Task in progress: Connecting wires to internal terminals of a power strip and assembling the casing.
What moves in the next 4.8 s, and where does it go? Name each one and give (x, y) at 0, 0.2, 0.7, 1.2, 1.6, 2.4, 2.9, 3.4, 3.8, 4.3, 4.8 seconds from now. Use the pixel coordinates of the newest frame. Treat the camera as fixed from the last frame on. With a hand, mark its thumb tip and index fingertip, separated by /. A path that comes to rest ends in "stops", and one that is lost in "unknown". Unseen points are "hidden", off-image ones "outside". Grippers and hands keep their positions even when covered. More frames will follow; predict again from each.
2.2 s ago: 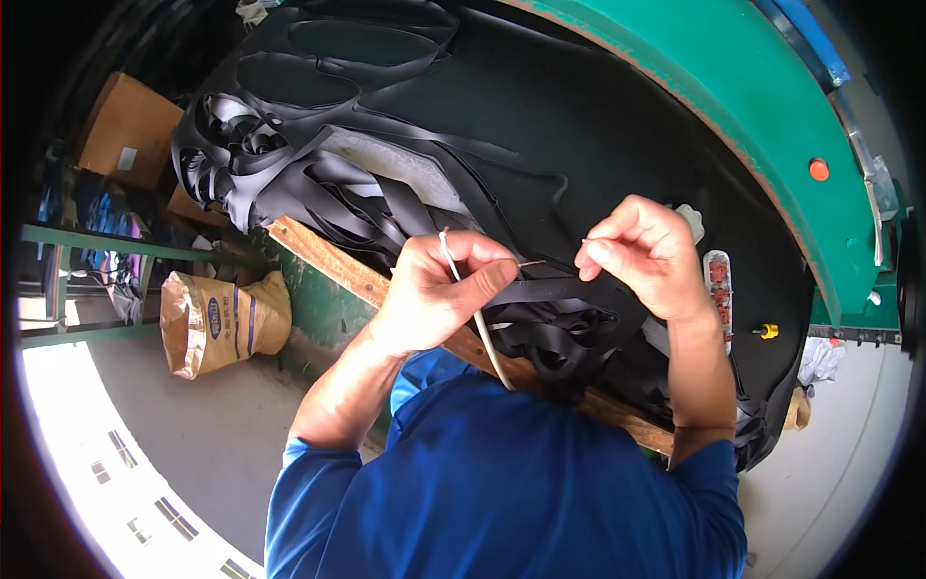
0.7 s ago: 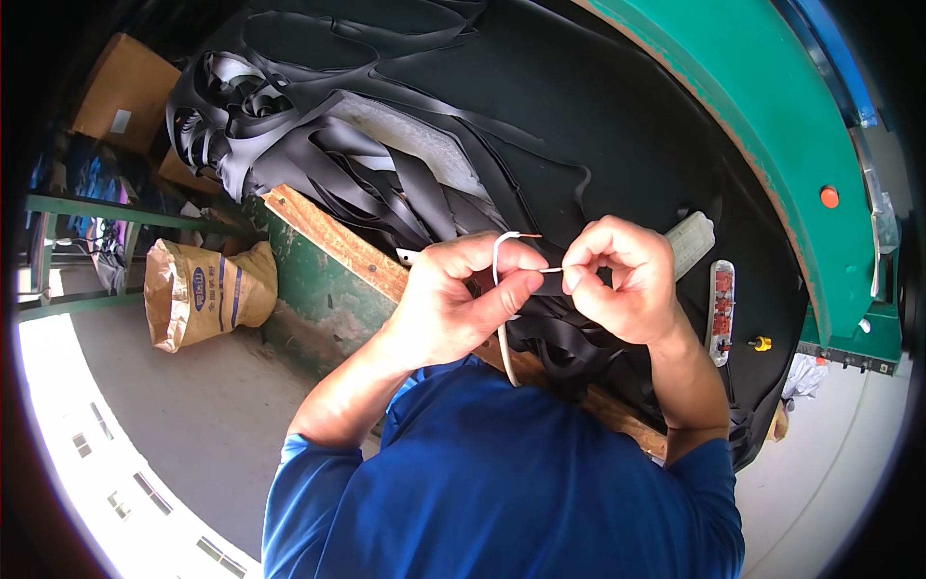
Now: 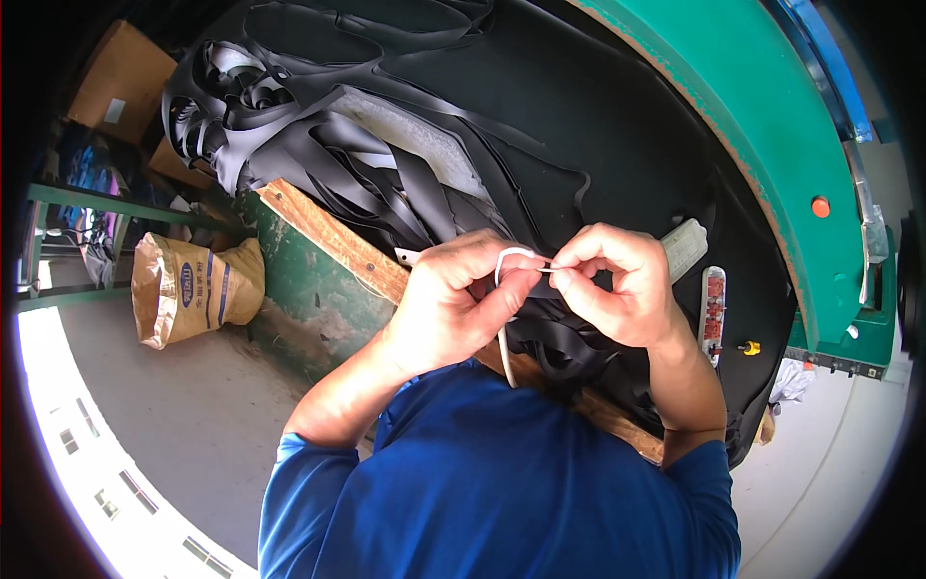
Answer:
white power cable with stripped wires: (502, 333) (500, 333) (499, 328) (497, 319) (501, 320) (535, 296) (599, 338) (688, 386) (682, 377) (741, 381) (807, 379)
left hand: (528, 277)/(536, 267) (528, 277)/(536, 268) (523, 275)/(527, 269) (525, 268)/(527, 269) (532, 270)/(534, 266) (573, 257)/(572, 251) (640, 300)/(637, 294) (733, 345)/(731, 340) (716, 336)/(714, 327) (782, 347)/(782, 342) (835, 343)/(834, 338)
right hand: (559, 277)/(560, 270) (561, 279)/(560, 275) (595, 257)/(601, 251) (576, 259)/(578, 257) (565, 259)/(561, 256) (607, 262)/(600, 258) (559, 362)/(557, 335) (641, 413)/(638, 394) (645, 403)/(630, 391) (706, 393)/(702, 387) (793, 390)/(787, 388)

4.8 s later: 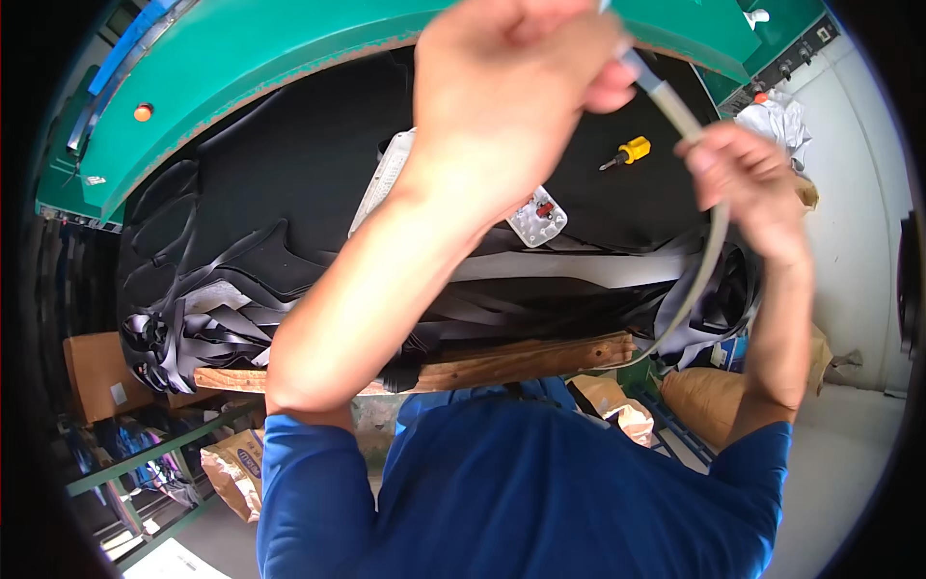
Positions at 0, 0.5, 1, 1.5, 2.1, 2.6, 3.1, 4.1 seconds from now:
white power cable with stripped wires: (683, 119) (542, 253) (550, 252) (524, 256) (559, 247) (552, 269) (545, 267) (547, 256)
open power strip half with red terminals: (531, 211) (531, 211) (531, 211) (507, 174) stops
left hand: (611, 26)/(611, 24) (486, 179)/(484, 173) (484, 186)/(485, 180) (469, 194)/(470, 191) (490, 177)/(493, 168) (488, 220)/(485, 217) (484, 215)/(478, 215) (493, 206)/(488, 206)
right hand: (703, 153)/(695, 158) (549, 285)/(548, 274) (567, 270)/(564, 264) (567, 215)/(558, 193) (547, 248)/(532, 212) (543, 269)/(550, 253) (533, 271)/(540, 257) (537, 238)/(553, 234)

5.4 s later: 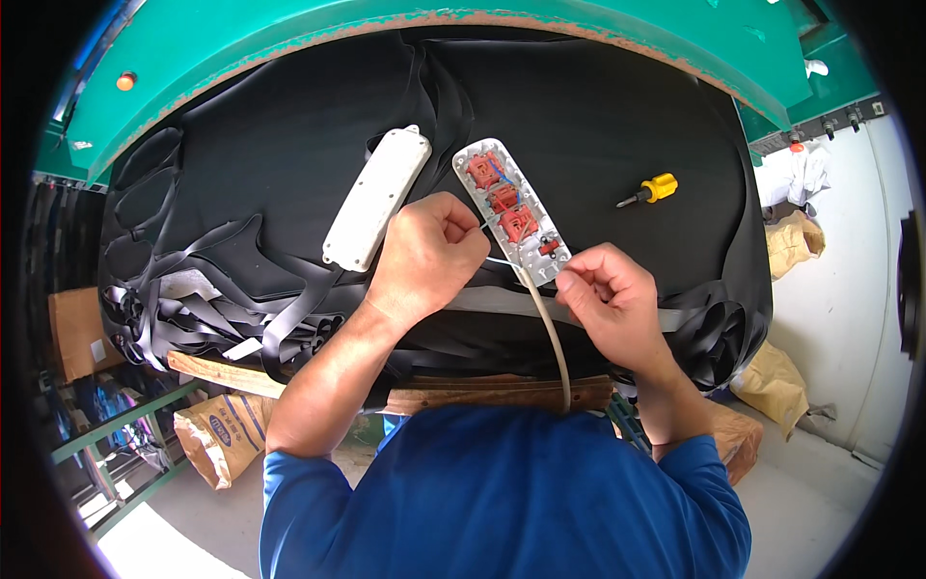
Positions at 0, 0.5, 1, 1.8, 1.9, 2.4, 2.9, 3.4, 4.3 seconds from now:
white power cable with stripped wires: (537, 298) (527, 309) (499, 331) (489, 327) (490, 330) (525, 319) (588, 287) (586, 282) (578, 288)
left hand: (473, 237)/(469, 234) (466, 242)/(462, 237) (480, 234)/(473, 233) (500, 246)/(496, 242) (506, 248)/(504, 245) (537, 252)/(528, 256) (479, 211)/(475, 190) (485, 192)/(488, 160) (506, 211)/(511, 193)
right hand: (561, 282)/(565, 276) (543, 327)/(527, 329) (504, 361)/(513, 352) (505, 336)/(503, 332) (534, 292)/(528, 290) (565, 233)/(555, 248) (586, 195)/(583, 206) (581, 189)/(581, 203) (562, 196)/(558, 207)

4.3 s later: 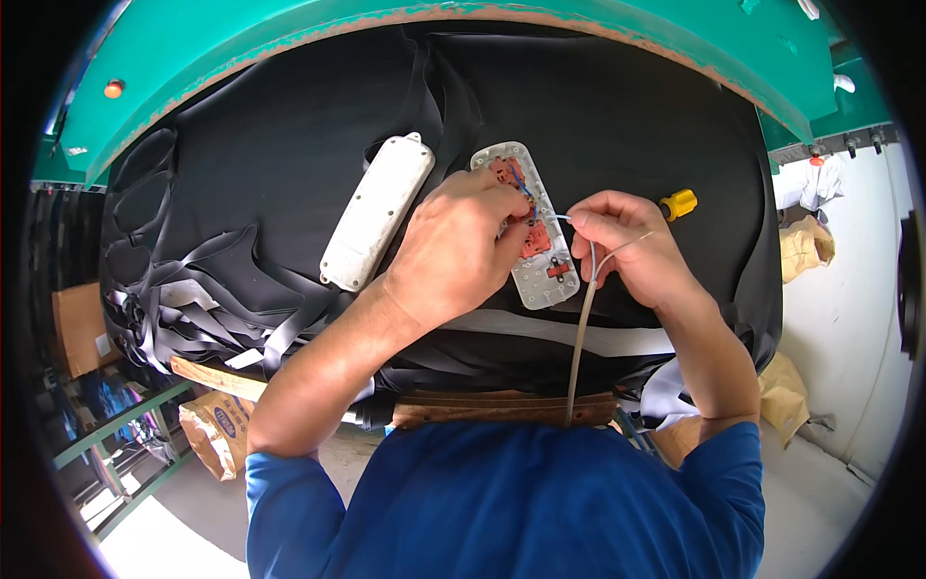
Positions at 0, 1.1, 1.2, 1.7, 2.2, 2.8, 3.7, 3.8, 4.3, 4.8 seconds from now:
white power cable with stripped wires: (586, 310) (574, 311) (571, 313) (569, 317) (566, 320) (558, 326) (570, 326) stops
left hand: (513, 228)/(519, 208) (513, 224)/(515, 220) (513, 224)/(520, 220) (535, 221)/(540, 214) (532, 213)/(523, 215) (518, 203)/(523, 200) (515, 234)/(525, 224) stops
right hand: (574, 212)/(569, 221) (557, 223)/(556, 227) (555, 225)/(553, 226) (554, 230)/(551, 231) (551, 241)/(545, 238) (550, 250)/(544, 232) (558, 242)/(540, 238) (554, 238)/(541, 235) (554, 234)/(545, 237) (560, 227)/(543, 234)

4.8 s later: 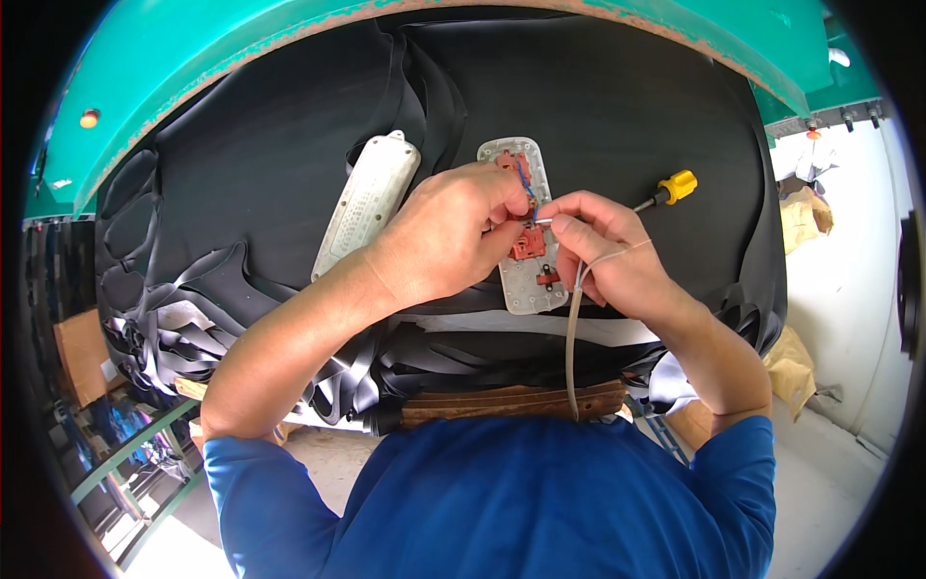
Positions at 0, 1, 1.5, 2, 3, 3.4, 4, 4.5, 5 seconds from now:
open power strip half with red terminals: (525, 227) (525, 226) (526, 227) (526, 227) (530, 237) (527, 244) (526, 244) (525, 242) (523, 252)
left hand: (511, 228)/(515, 214) (505, 229)/(511, 214) (510, 217)/(511, 208) (508, 199)/(513, 188) (518, 218)/(526, 209) (515, 220)/(526, 215) (519, 224)/(528, 217) (517, 223)/(525, 220) (532, 214)/(530, 214)
right hand: (557, 219)/(540, 227) (556, 232)/(562, 238) (576, 208)/(581, 212) (556, 205)/(559, 206) (558, 217)/(559, 219) (562, 231)/(562, 231) (557, 231)/(560, 233) (556, 235)/(557, 235) (555, 239)/(555, 239)

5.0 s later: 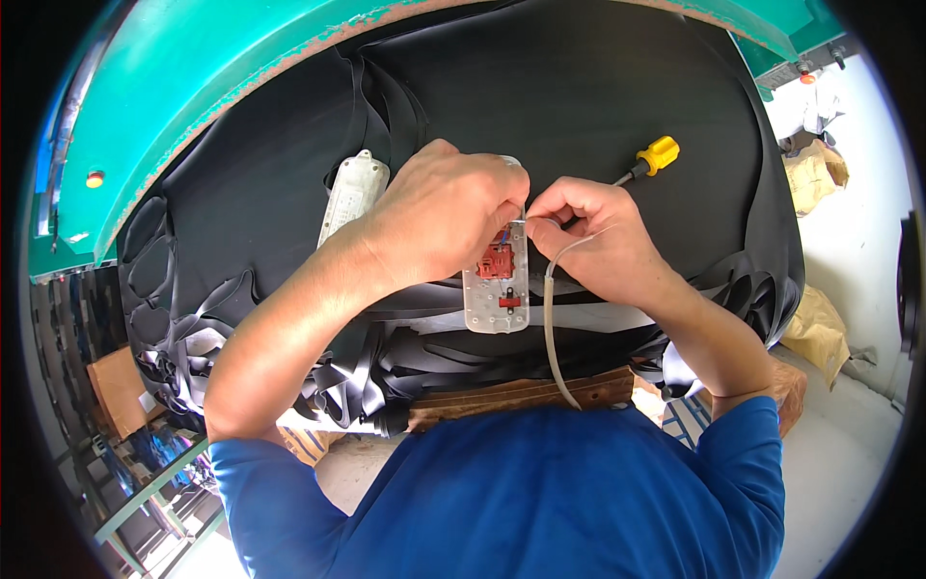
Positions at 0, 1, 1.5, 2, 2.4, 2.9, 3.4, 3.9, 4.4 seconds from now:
left hand: (502, 207)/(499, 208) (484, 221)/(486, 219) (487, 228)/(491, 210) (488, 229)/(484, 222) (485, 221)/(484, 219) (479, 226)/(482, 216) (482, 222)/(480, 229) (486, 229)/(487, 225) (480, 234)/(484, 228)
right hand: (532, 229)/(531, 228) (525, 227)/(512, 217) (518, 213)/(505, 213) (517, 211)/(505, 216) (516, 218)/(503, 221) (513, 214)/(499, 219) (510, 217)/(500, 225) (517, 219)/(513, 224) (522, 225)/(521, 231)

